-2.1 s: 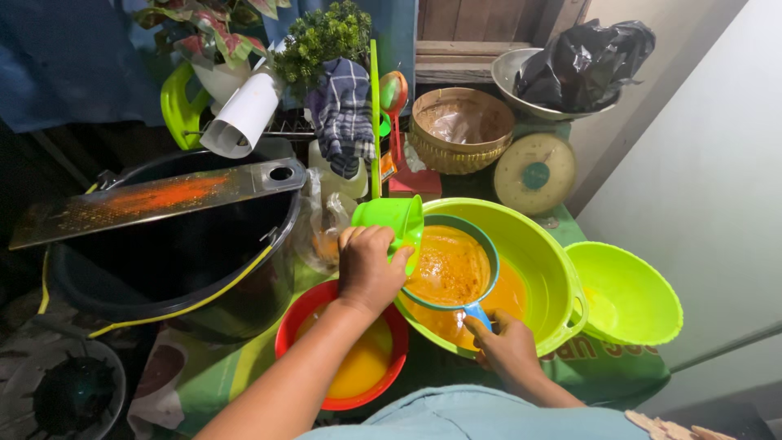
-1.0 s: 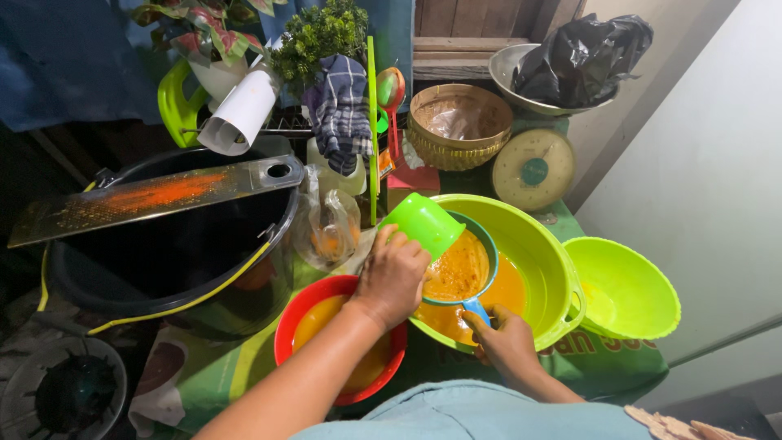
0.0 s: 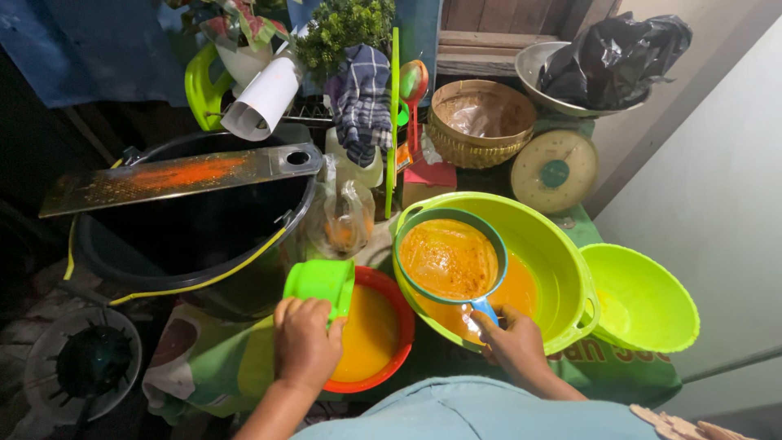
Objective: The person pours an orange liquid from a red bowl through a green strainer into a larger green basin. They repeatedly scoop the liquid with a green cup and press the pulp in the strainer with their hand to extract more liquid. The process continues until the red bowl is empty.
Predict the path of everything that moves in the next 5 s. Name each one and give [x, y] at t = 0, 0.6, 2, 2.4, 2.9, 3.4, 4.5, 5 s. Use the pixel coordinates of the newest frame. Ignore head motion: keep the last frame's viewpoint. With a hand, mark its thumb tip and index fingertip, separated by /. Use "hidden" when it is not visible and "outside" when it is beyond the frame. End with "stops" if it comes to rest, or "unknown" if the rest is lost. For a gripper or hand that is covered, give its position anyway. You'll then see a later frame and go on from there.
green plastic measuring cup: [320, 287] [330, 308] [369, 241] [392, 230] [412, 211] [423, 218] [439, 217] [409, 222]
left hand: [343, 321]/[330, 317] [351, 338]/[335, 335] [352, 244]/[346, 264] [380, 233]/[373, 249] [422, 224]/[403, 227] [442, 243]/[424, 245] [458, 264]/[451, 257] [427, 251]/[407, 252]
right hand: [473, 315]/[478, 319] [473, 315]/[479, 320] [477, 313]/[484, 317] [483, 311]/[489, 319] [493, 304]/[497, 308] [492, 308]/[497, 315] [491, 314]/[494, 316] [493, 319]/[494, 321]

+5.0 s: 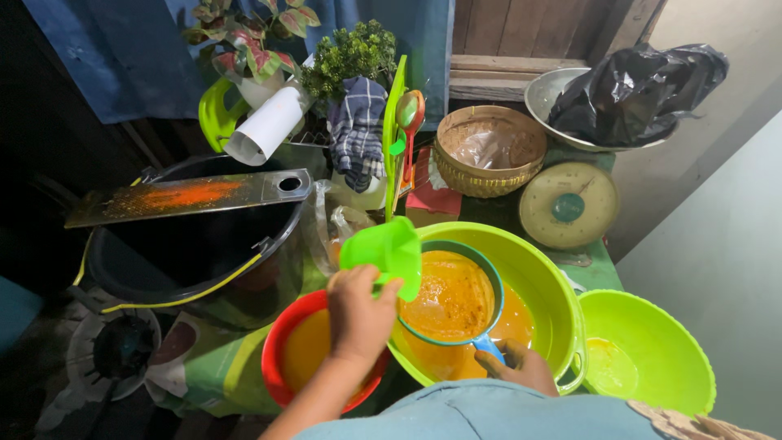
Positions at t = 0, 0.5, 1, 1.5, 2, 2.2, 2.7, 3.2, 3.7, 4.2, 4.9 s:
green plastic measuring cup: [385, 254] [319, 312] [301, 339] [321, 351] [326, 304] [338, 290] [365, 273] [377, 269] [380, 272] stops
left hand: [400, 284]/[380, 284] [316, 322]/[300, 335] [328, 372]/[319, 360] [306, 354]/[299, 370] [299, 315]/[296, 330] [311, 298]/[309, 317] [359, 282]/[342, 291] [385, 287]/[363, 290] [393, 293]/[370, 296] [395, 298]/[375, 300] [404, 302]/[385, 304]

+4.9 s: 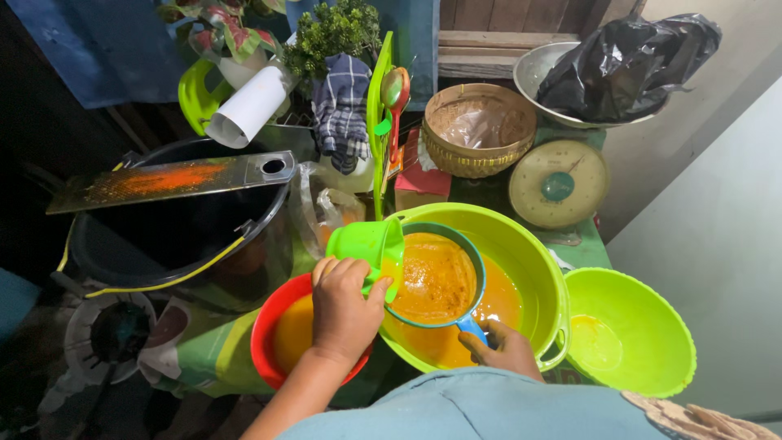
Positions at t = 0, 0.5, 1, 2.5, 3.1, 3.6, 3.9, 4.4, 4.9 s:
green plastic measuring cup: [369, 251] [374, 247] [390, 247] [291, 325] [304, 334] [307, 305] [325, 276] [345, 263] [349, 258]
left hand: [389, 282]/[370, 284] [395, 286]/[380, 282] [399, 300]/[396, 293] [315, 360]/[305, 344] [292, 335]/[288, 350] [281, 311]/[277, 327] [297, 285]/[296, 295] [341, 279]/[321, 280] [354, 279]/[335, 278]

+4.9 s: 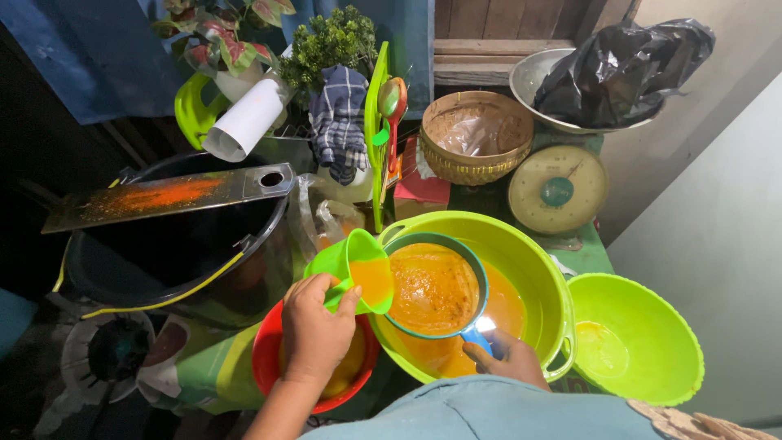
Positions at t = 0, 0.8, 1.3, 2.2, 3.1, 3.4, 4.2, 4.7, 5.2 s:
green plastic measuring cup: [352, 270] [360, 271] [371, 265] [394, 263] [295, 311] [291, 334] [317, 341] [326, 286] [351, 271]
left hand: [357, 292]/[338, 290] [371, 298]/[353, 297] [384, 301]/[369, 295] [400, 321]/[399, 312] [315, 333]/[295, 328] [318, 368]/[307, 356] [302, 349]/[299, 358] [311, 303]/[304, 312] [353, 297]/[335, 295]

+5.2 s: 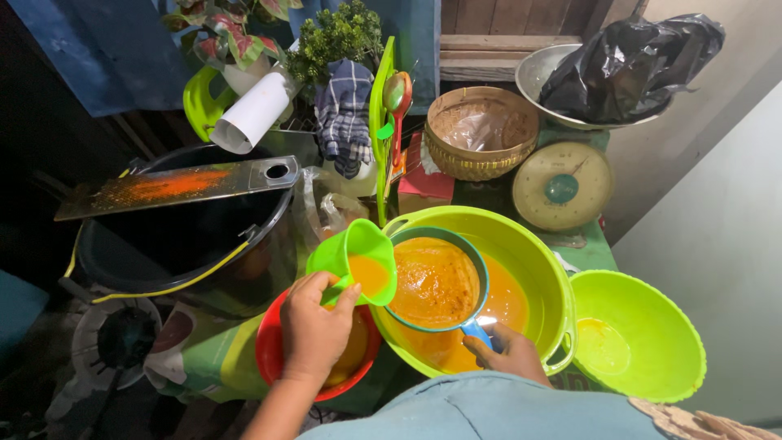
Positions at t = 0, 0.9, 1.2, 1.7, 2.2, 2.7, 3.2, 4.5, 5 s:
green plastic measuring cup: [354, 263] [366, 263] [368, 261] [371, 258] [380, 254] [351, 259] [302, 304] [321, 330] [339, 268]
left hand: [356, 288]/[338, 286] [378, 300]/[362, 298] [382, 299]/[368, 295] [387, 303]/[376, 291] [390, 309]/[387, 302] [370, 299]/[355, 294] [325, 340]/[313, 335] [314, 337]/[307, 346] [332, 290]/[319, 294]

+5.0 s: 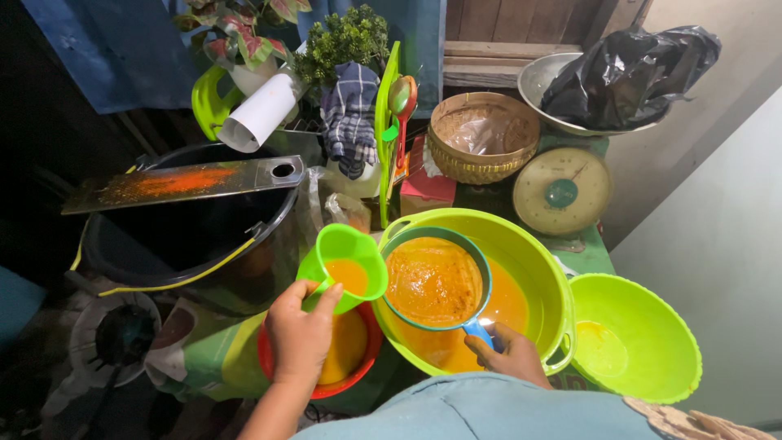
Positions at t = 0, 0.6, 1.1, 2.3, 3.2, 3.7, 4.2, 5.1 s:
green plastic measuring cup: [343, 268] [369, 250] [377, 250] [389, 253] [352, 258] [318, 289] [309, 319] [334, 328]
left hand: [336, 289]/[322, 293] [381, 284]/[363, 281] [394, 288]/[378, 284] [402, 302]/[396, 295] [365, 287]/[347, 288] [328, 309]/[308, 315] [335, 345]/[321, 343] [336, 339]/[325, 343]

